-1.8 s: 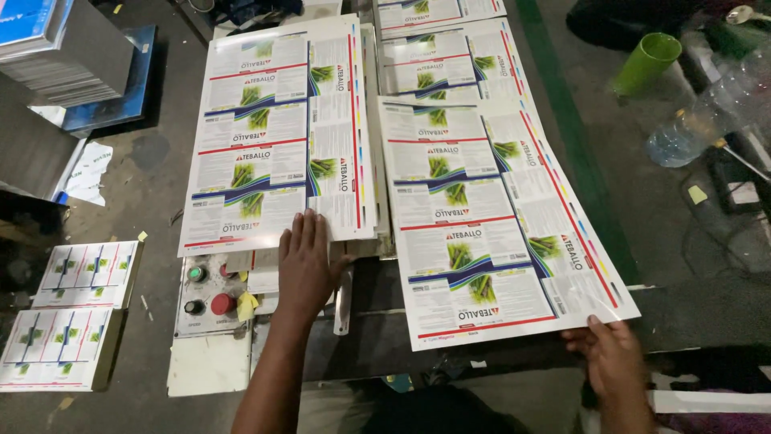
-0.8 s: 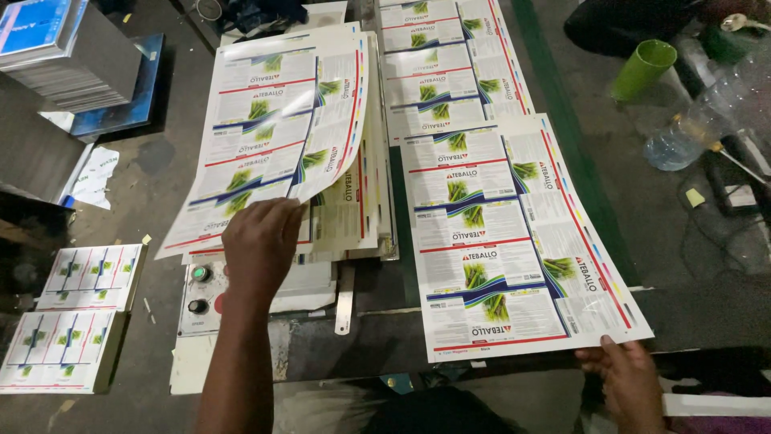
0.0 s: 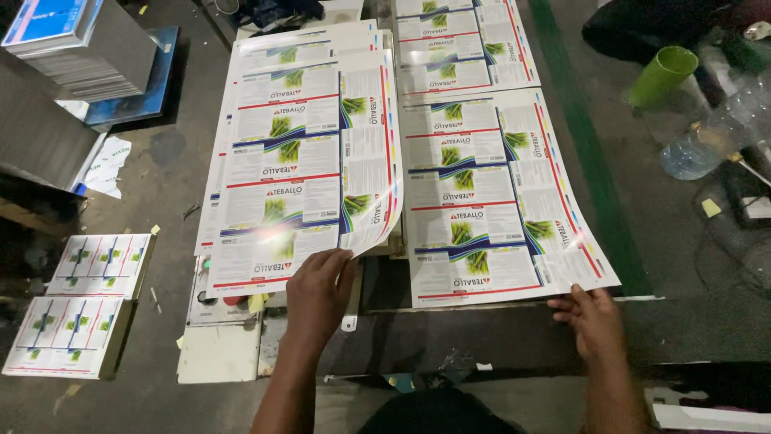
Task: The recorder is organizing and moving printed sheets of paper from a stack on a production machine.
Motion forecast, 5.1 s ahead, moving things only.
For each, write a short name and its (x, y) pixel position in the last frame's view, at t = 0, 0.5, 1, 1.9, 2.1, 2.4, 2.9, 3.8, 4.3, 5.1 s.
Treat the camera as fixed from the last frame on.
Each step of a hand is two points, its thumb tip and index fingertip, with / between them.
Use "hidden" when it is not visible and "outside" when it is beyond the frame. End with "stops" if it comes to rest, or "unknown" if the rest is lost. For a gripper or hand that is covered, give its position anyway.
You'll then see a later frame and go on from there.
printed Teballo label sheet: (496, 193) (470, 6) stops
printed Teballo label sheet: (307, 166) (359, 201) (427, 218) (531, 234) (531, 234) (528, 236) (504, 212) (509, 149) stops
printed Teballo label sheet: (219, 147) (219, 147) (219, 147) (307, 138) (322, 154) (321, 165) (310, 170) (366, 226) (462, 307) (570, 262)
left hand: (351, 264)/(348, 255) (434, 312)/(431, 300) (397, 280)/(390, 262) (336, 223)/(331, 216) (355, 238)/(349, 230) (355, 250)/(350, 244) (352, 257)/(349, 253) (448, 339)/(442, 319) (386, 276)/(384, 255) (339, 276)/(310, 246)
right hand: (576, 289)/(573, 285) (485, 318)/(477, 299) (537, 301)/(529, 295) (625, 340)/(618, 335) (624, 339)/(617, 334) (621, 337)/(614, 333) (577, 311)/(574, 305) (460, 322)/(447, 310) (556, 306)/(549, 296) (632, 352)/(633, 335)

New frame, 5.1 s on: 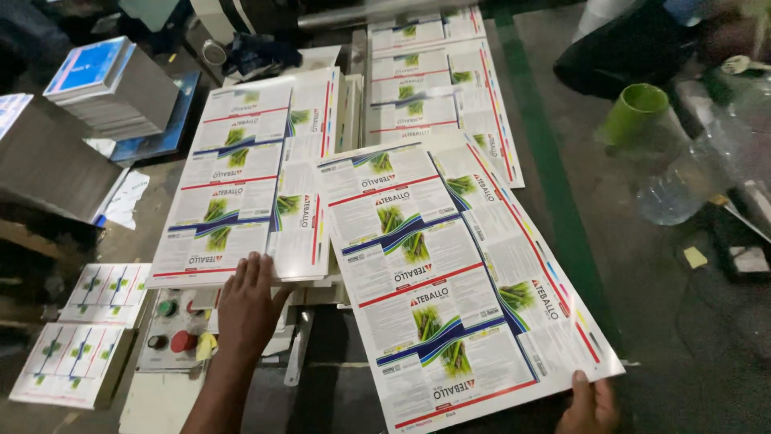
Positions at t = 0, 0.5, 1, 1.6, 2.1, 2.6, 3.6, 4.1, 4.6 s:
printed Teballo label sheet: (458, 275) (443, 254) (425, 263) (425, 216) (359, 67) stops
printed Teballo label sheet: (251, 175) (251, 175) (251, 175) (250, 158) (256, 155) (372, 258) (483, 254) (457, 216) (408, 106)
printed Teballo label sheet: hidden hidden hidden hidden hidden (236, 158) (255, 155) (258, 179) (320, 244)
left hand: (291, 286)/(264, 256) (296, 262)/(274, 241) (292, 242)/(274, 235) (285, 240)/(282, 232) (287, 238)/(287, 235) (449, 352)/(442, 332) (309, 254)/(302, 243) (313, 260)/(311, 254) (421, 338)/(415, 331)
right hand: (581, 374)/(586, 357) (569, 359)/(575, 341) (570, 302)/(568, 288) (516, 259)/(509, 255) (499, 271)/(503, 257) (469, 325)/(450, 322) (561, 351)/(558, 344) (514, 306)/(510, 300) (459, 339)/(451, 322)

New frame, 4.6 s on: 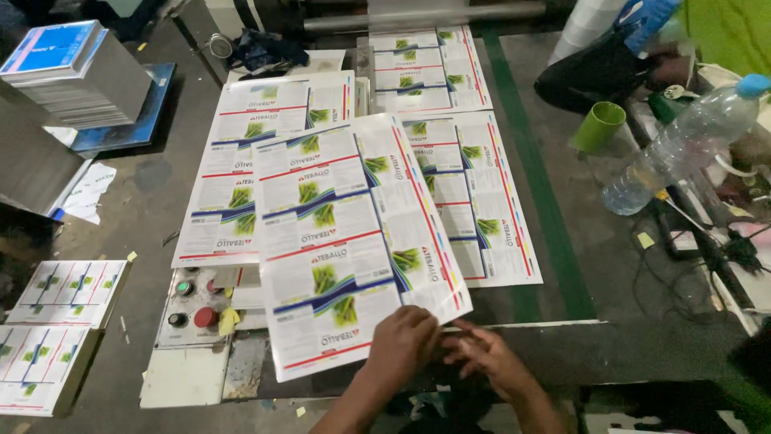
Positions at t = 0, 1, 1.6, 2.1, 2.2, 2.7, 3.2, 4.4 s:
printed Teballo label sheet: (355, 241) (439, 271) (460, 271) (460, 265) (460, 262) (456, 222) (478, 101) (478, 101)
printed Teballo label sheet: (241, 166) (241, 166) (241, 166) (241, 166) (241, 166) (241, 166) (282, 174) (491, 266)
left hand: (438, 334)/(432, 328) (162, 341)/(137, 355) (178, 321)/(163, 327) (177, 324)/(154, 329) (178, 317)/(142, 324) (321, 273)/(296, 240) (300, 250)/(302, 244) (328, 281)/(301, 250)
right hand: (466, 338)/(456, 324) (562, 348)/(562, 329) (568, 371)/(566, 362) (560, 367)/(556, 362) (551, 364)/(549, 360) (522, 298)/(517, 295) (500, 327)/(498, 313) (554, 356)/(546, 352)

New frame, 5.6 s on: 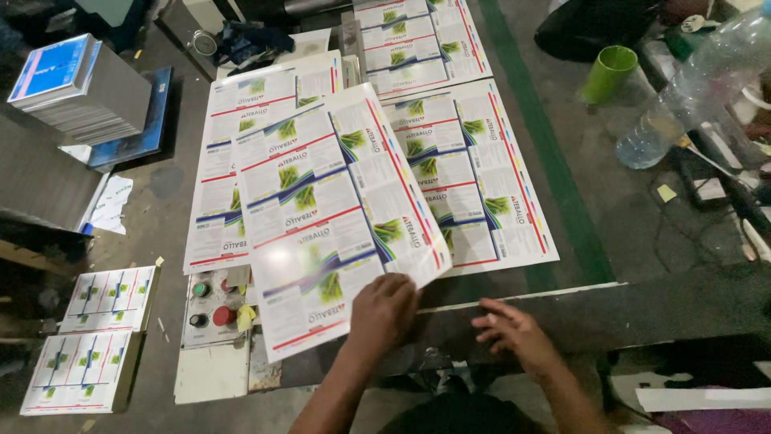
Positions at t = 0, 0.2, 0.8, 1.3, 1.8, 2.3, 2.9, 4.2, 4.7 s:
printed Teballo label sheet: (337, 217) (360, 232) (440, 243) (495, 239) (479, 243) (466, 211) (420, 37) stops
printed Teballo label sheet: (229, 157) (229, 157) (229, 157) (273, 164) (268, 171) (300, 200) (366, 250) (484, 247) (473, 234)
printed Teballo label sheet: hidden hidden hidden hidden hidden (224, 168) (224, 168) (268, 164) (294, 192)
left hand: (414, 292)/(409, 287) (451, 309)/(444, 302) (333, 249)/(321, 232) (329, 261)/(309, 237) (299, 239)/(294, 233) (353, 273)/(350, 264) (466, 334)/(456, 311) (307, 235)/(302, 229) (344, 267)/(341, 260)
right hand: (494, 314)/(488, 301) (469, 323)/(458, 307) (550, 311)/(542, 310) (588, 329)/(579, 325) (570, 337)/(563, 335) (539, 297)/(533, 294) (480, 317)/(467, 312) (582, 339)/(574, 338) (557, 332)/(550, 331)

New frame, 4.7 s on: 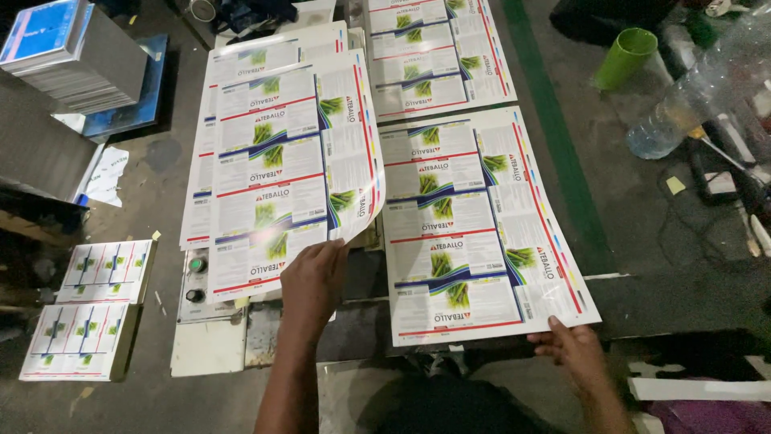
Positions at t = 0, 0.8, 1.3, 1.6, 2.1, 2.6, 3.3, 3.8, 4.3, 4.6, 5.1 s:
printed Teballo label sheet: (479, 219) (458, 82) (458, 82) (458, 82) (458, 82) (458, 82) (458, 82) (458, 82) (458, 82) hidden hidden
printed Teballo label sheet: (295, 171) (353, 222) (421, 237) (466, 235) (497, 236) (485, 232) (436, 71) stops
printed Teballo label sheet: (202, 145) (202, 145) (202, 145) (202, 145) (276, 145) (300, 167) (312, 192) (372, 234) (450, 234) (478, 241) (486, 235)
printed Teballo label sheet: hidden hidden hidden hidden hidden (218, 142) (218, 142) (218, 142) (218, 142) (261, 138) (269, 151)
left hand: (343, 250)/(341, 243) (448, 304)/(440, 295) (392, 271)/(382, 246) (333, 240)/(315, 214) (325, 242)/(313, 226) (337, 245)/(333, 236) (375, 277)/(370, 267) (461, 323)/(451, 300) (333, 236)/(319, 217) (330, 252)/(306, 225) (306, 226)/(302, 226)
right hand: (555, 320)/(547, 318) (487, 310)/(476, 295) (530, 301)/(522, 290) (569, 306)/(562, 299) (590, 326)/(586, 322) (570, 327)/(566, 317) (536, 296)/(533, 283) (483, 307)/(472, 304) (564, 309)/(554, 306) (586, 325)/(577, 320) (587, 330)/(579, 325)

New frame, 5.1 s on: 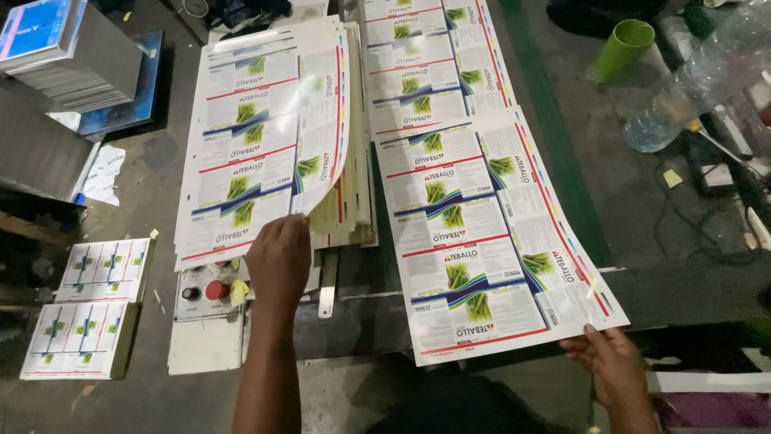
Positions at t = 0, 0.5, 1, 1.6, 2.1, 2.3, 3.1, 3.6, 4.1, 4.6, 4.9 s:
printed Teballo label sheet: (488, 231) (467, 206) (428, 45) stops
printed Teballo label sheet: (265, 145) (282, 167) (306, 186) (397, 231) (480, 222) (492, 230) (474, 218) (441, 68) stops
printed Teballo label sheet: hidden (197, 138) (197, 138) (197, 138) (264, 136) (272, 148) (296, 178) (300, 185) (367, 222) (444, 232) (483, 233)
left hand: (306, 221)/(302, 221) (337, 250)/(332, 248) (383, 272)/(378, 264) (405, 276)/(397, 254) (344, 246)/(307, 214) (334, 252)/(316, 224) (351, 258)/(347, 248) (359, 269)/(355, 255) (465, 320)/(453, 302) (357, 246)/(350, 227) (344, 240)/(311, 206)
right hand: (589, 326)/(580, 321) (550, 301)/(542, 300) (522, 296)/(516, 284) (517, 291)/(510, 281) (584, 307)/(583, 295) (592, 314)/(590, 305) (557, 306)/(559, 298) (546, 280)/(544, 270) (469, 313)/(459, 296) (561, 300)/(556, 289) (594, 314)/(593, 302)

